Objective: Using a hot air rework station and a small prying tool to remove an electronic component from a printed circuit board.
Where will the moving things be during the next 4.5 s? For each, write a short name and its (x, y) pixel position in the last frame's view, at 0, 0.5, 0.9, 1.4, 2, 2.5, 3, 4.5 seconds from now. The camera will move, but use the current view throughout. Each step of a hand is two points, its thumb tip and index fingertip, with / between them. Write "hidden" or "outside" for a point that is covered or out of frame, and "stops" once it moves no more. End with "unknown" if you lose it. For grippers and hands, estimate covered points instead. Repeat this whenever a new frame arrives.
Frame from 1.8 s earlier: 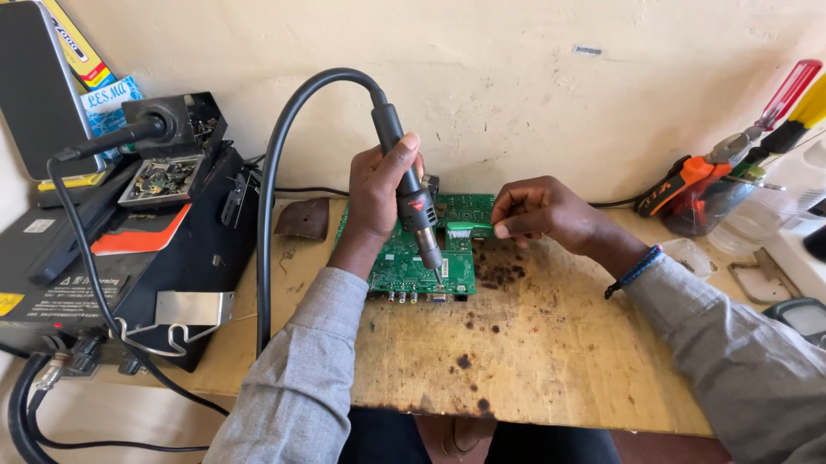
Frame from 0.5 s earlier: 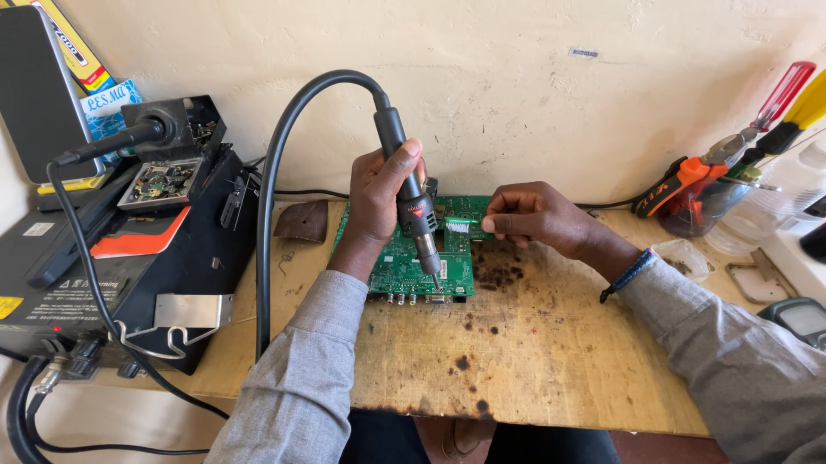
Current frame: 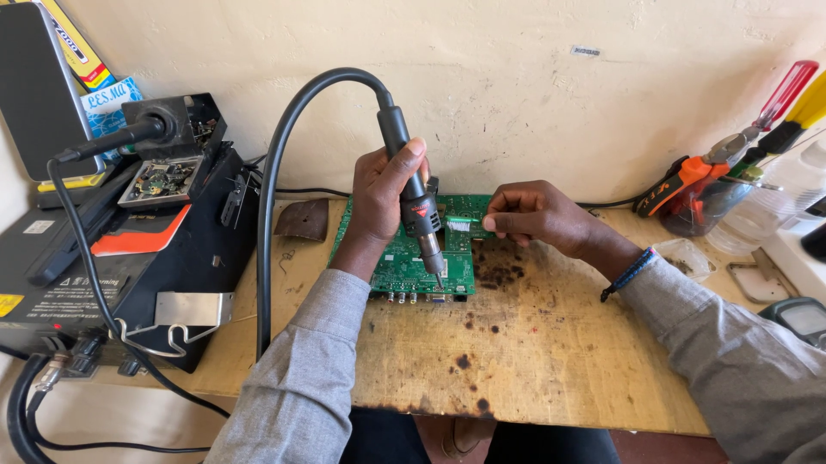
green toothbrush: (480, 219) (480, 220) (481, 219) (485, 233) (488, 229) (488, 230) stops
right hand: (486, 223)/(484, 225) (487, 221)/(484, 225) (487, 221)/(484, 224) (491, 236)/(491, 230) stops

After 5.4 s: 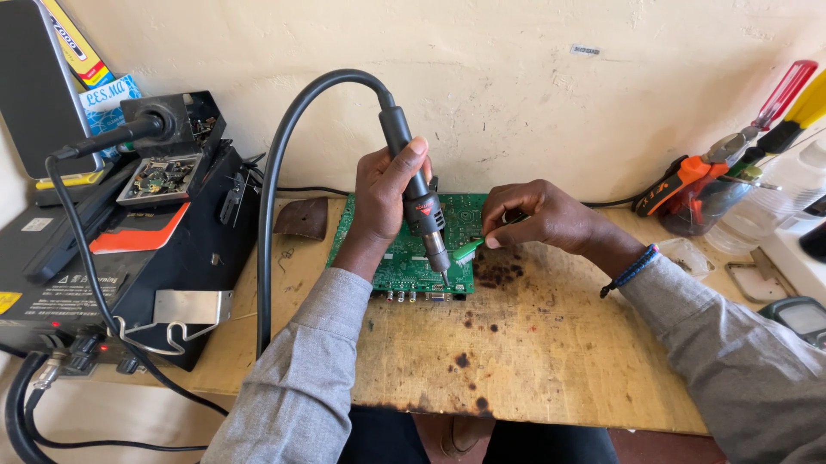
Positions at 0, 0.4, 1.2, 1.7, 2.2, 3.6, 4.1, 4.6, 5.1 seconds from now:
black hot air gun with hose: (418, 202) (419, 203) (418, 203) (417, 204) (417, 203) (418, 202) (413, 197) (385, 178) (380, 179)
green toothbrush: (481, 241) (484, 233) (482, 198) (477, 198) (475, 199) (472, 248) (477, 248) (459, 279) (475, 231)
left hand: (422, 140)/(434, 177) (422, 141)/(434, 179) (424, 142)/(434, 178) (422, 140)/(434, 176) (421, 140)/(433, 176) (421, 140)/(433, 176) (416, 135)/(428, 172) (374, 124)/(391, 158) (367, 123)/(386, 160)
right hand: (482, 239)/(481, 234) (485, 232)/(484, 228) (491, 194)/(496, 203) (483, 193)/(494, 203) (481, 195)/(494, 205) (475, 238)/(477, 232) (477, 242)/(481, 236) (456, 270)/(477, 264) (478, 219)/(489, 222)

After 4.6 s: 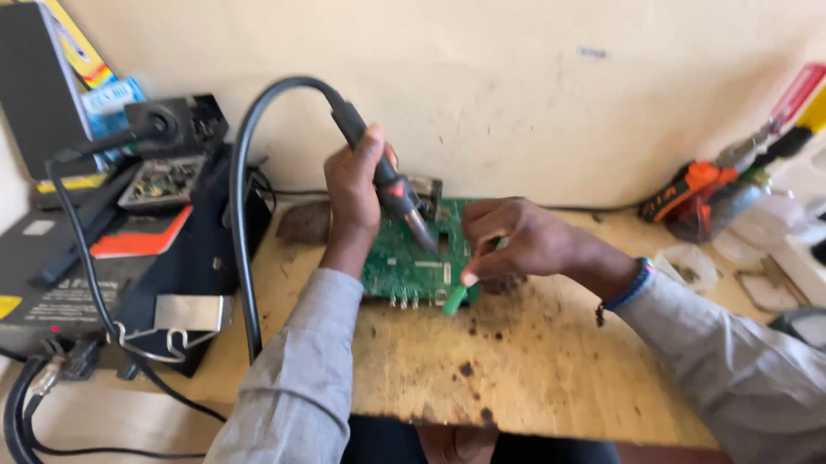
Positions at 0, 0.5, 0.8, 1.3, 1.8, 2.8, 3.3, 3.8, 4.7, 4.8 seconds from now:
black hot air gun with hose: (388, 183) (384, 184) (385, 183) (389, 179) (399, 176) (406, 196) stops
green toothbrush: (463, 286) (480, 238) (491, 231) (487, 232) (482, 231) (489, 233) (484, 236) (486, 226) stops
left hand: (378, 129)/(395, 164) (372, 128)/(389, 165) (374, 125)/(393, 160) (381, 122)/(397, 158) (399, 114)/(414, 154) (416, 137)/(420, 176) stops
right hand: (460, 277)/(481, 271) (483, 225)/(494, 229) (485, 266)/(477, 229) (475, 237)/(475, 231) (477, 244)/(476, 218) (477, 239)/(490, 225) (472, 233)/(484, 224) (476, 222)/(490, 217) stops

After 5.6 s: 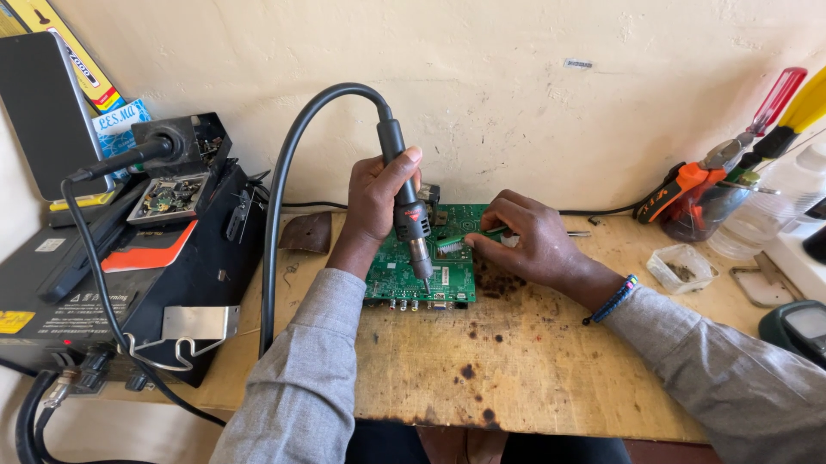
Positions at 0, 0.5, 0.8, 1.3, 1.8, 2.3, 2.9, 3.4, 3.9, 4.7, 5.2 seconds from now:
green toothbrush: (480, 235) (482, 235) (482, 236) (482, 235) (487, 212) (483, 211) (480, 242) stops
right hand: (467, 233)/(486, 227) (469, 233)/(484, 228) (471, 234)/(484, 229) (470, 233)/(485, 228) (491, 215)/(493, 212) (488, 217)/(489, 211) (477, 247)/(481, 237) stops

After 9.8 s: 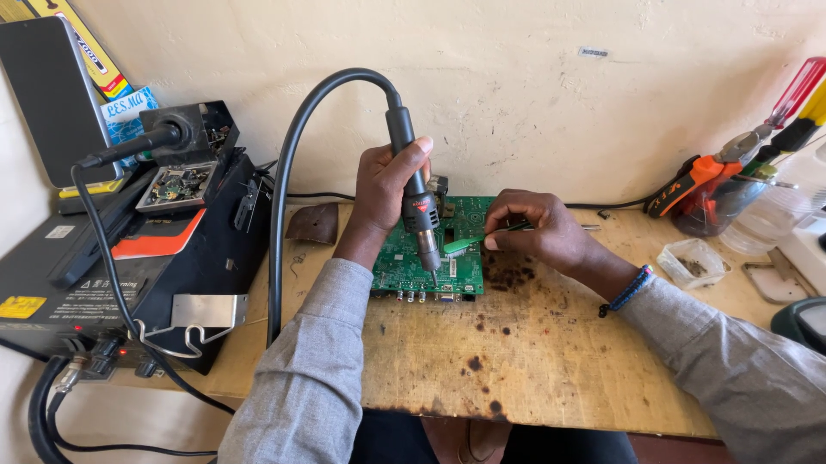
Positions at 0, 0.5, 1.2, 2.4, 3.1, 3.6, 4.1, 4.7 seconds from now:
black hot air gun with hose: (417, 200) (412, 197) (376, 180) (402, 189) (416, 195) stops
green toothbrush: (484, 236) (485, 240) (453, 303) (494, 200) (503, 197) (507, 194) (517, 188) (534, 184)
left hand: (432, 141)/(429, 180) (428, 140)/(428, 177) (370, 123)/(383, 160) (406, 132)/(414, 169) (427, 131)/(430, 170) stops
right hand: (481, 239)/(486, 233) (482, 243)/(485, 236) (452, 298)/(452, 295) (494, 210)/(502, 224) (496, 201)/(511, 208) (505, 195)/(519, 203) (514, 192)/(531, 200) (537, 193)/(549, 197)

